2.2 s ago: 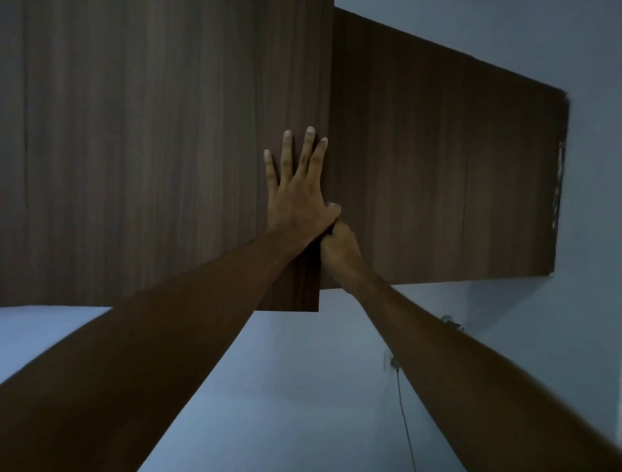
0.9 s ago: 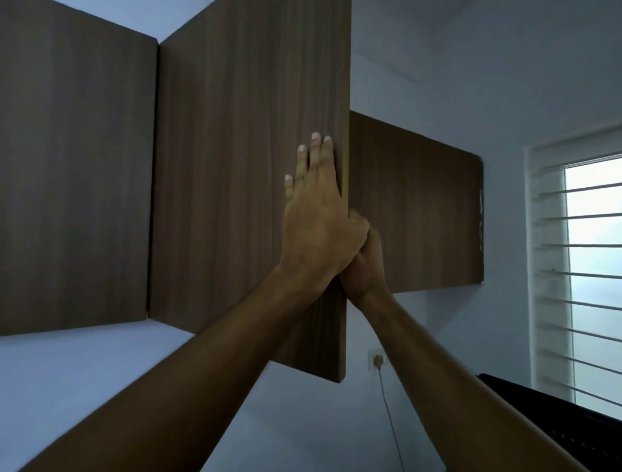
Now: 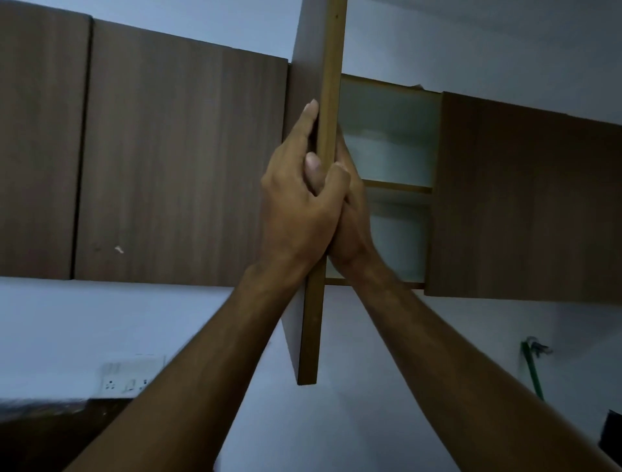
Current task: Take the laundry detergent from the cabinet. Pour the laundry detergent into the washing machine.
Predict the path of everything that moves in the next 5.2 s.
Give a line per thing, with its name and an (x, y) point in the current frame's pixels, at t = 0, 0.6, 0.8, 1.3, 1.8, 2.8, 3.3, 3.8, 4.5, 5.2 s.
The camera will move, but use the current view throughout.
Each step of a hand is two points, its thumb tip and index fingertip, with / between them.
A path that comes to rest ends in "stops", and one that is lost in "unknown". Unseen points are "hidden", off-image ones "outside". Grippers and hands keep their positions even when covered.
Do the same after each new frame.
wooden cabinet door: (313, 175) (286, 179) (288, 176) (271, 174) (212, 215) (212, 215) (212, 215) (212, 215) hidden hidden
colorful laundry detergent packet: hidden (299, 265) (299, 265) (299, 265) (299, 265) (294, 238) (306, 237) (354, 238) (501, 282) outside
left hand: (337, 160)/(310, 105) (285, 147)/(263, 108) (287, 142)/(267, 108) (349, 192)/(347, 168) (369, 249)/(357, 241) (309, 247)/(291, 235) (316, 257)/(302, 237) (343, 247)/(335, 230) (483, 304)/(469, 280) outside
right hand: (301, 154)/(312, 137) (278, 158)/(284, 147) (288, 166)/(290, 151) (317, 199)/(314, 205) (361, 250)/(357, 247) (288, 247)/(297, 241) (308, 247)/(312, 248) (352, 263)/(348, 253) (500, 317)/(496, 311) outside

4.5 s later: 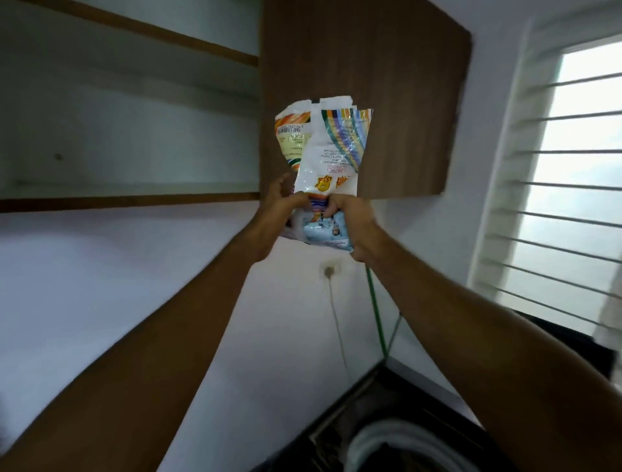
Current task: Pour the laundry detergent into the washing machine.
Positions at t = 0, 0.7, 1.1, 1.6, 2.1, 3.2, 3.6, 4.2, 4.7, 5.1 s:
colorful laundry detergent packet: (323, 173) (520, 329) (536, 386) outside outside outside outside outside outside outside
left hand: (309, 206)/(297, 179) (506, 375)/(492, 337) (529, 445)/(529, 404) outside outside outside outside outside outside outside
right hand: (324, 218)/(322, 212) (526, 394)/(508, 367) (547, 456)/(536, 440) outside outside outside outside outside outside outside

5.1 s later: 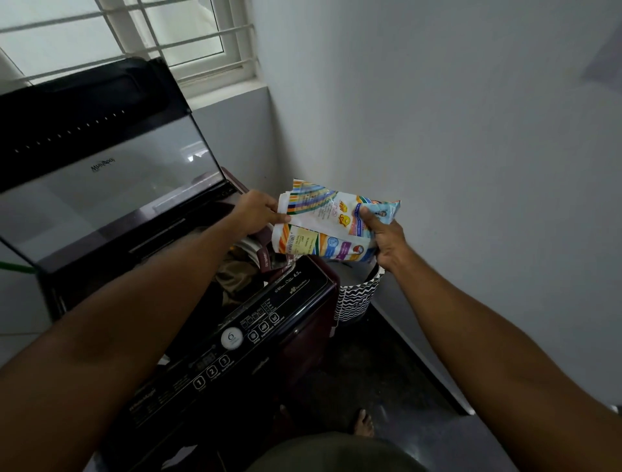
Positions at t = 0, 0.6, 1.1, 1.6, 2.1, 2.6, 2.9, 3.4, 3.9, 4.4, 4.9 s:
colorful laundry detergent packet: (332, 224) (337, 223) (329, 221) (324, 217) (321, 218) (316, 215) (314, 213) (313, 214) (314, 213) (314, 206) (312, 208)
left hand: (289, 220)/(283, 217) (285, 228)/(283, 223) (281, 229)/(276, 225) (277, 229)/(271, 225) (275, 232)/(269, 226) (275, 231)/(267, 224) (273, 230)/(265, 223) (275, 236)/(268, 228) (276, 238)/(270, 227) (276, 226)/(271, 218) (277, 232)/(269, 225)
right hand: (358, 213)/(359, 214) (356, 206)/(362, 208) (346, 203)/(353, 204) (340, 197)/(349, 199) (336, 197)/(346, 197) (333, 191)/(341, 193) (329, 190)/(338, 191) (327, 189)/(335, 189) (328, 188)/(336, 188) (329, 182)/(336, 183) (325, 183)/(332, 183)

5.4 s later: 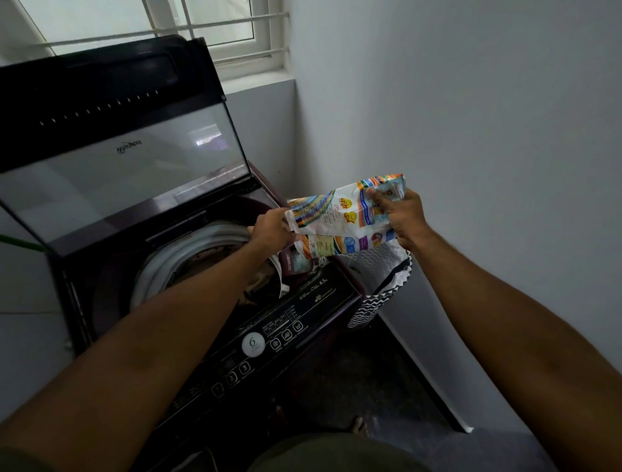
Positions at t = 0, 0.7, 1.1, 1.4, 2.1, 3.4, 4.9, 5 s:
colorful laundry detergent packet: (346, 218) (350, 215) (363, 218) (366, 224) (351, 214) (326, 225) stops
left hand: (303, 241)/(298, 229) (303, 231)/(295, 225) (311, 226)/(308, 218) (316, 228)/(309, 221) (320, 189)/(319, 147) (333, 188)/(336, 161) (307, 230)/(303, 221) (307, 231)/(304, 223)
right hand: (367, 192)/(372, 193) (371, 188)/(376, 190) (386, 193)/(389, 199) (391, 204)/(394, 211) (383, 215)/(374, 225) (341, 202)/(344, 198) (335, 241)/(336, 221) (329, 251)/(330, 226)

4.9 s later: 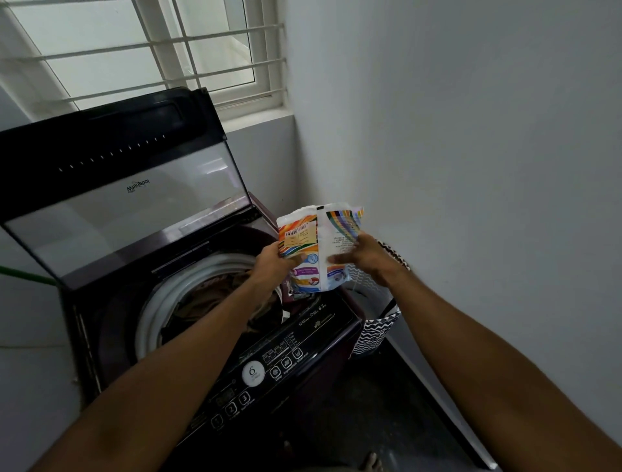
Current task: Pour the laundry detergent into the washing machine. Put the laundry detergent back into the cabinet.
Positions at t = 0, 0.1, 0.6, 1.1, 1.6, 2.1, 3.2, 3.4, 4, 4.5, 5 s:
colorful laundry detergent packet: (319, 247) (319, 247) (317, 243) (316, 222) (291, 121) outside hidden hidden hidden hidden hidden
left hand: (303, 257)/(300, 248) (304, 257)/(301, 249) (304, 269)/(296, 255) (299, 239)/(293, 235) (264, 144)/(250, 131) outside unknown
right hand: (330, 266)/(331, 247) (325, 276)/(326, 251) (319, 277)/(319, 255) (319, 243)/(323, 225) (300, 173)/(303, 151) outside unknown

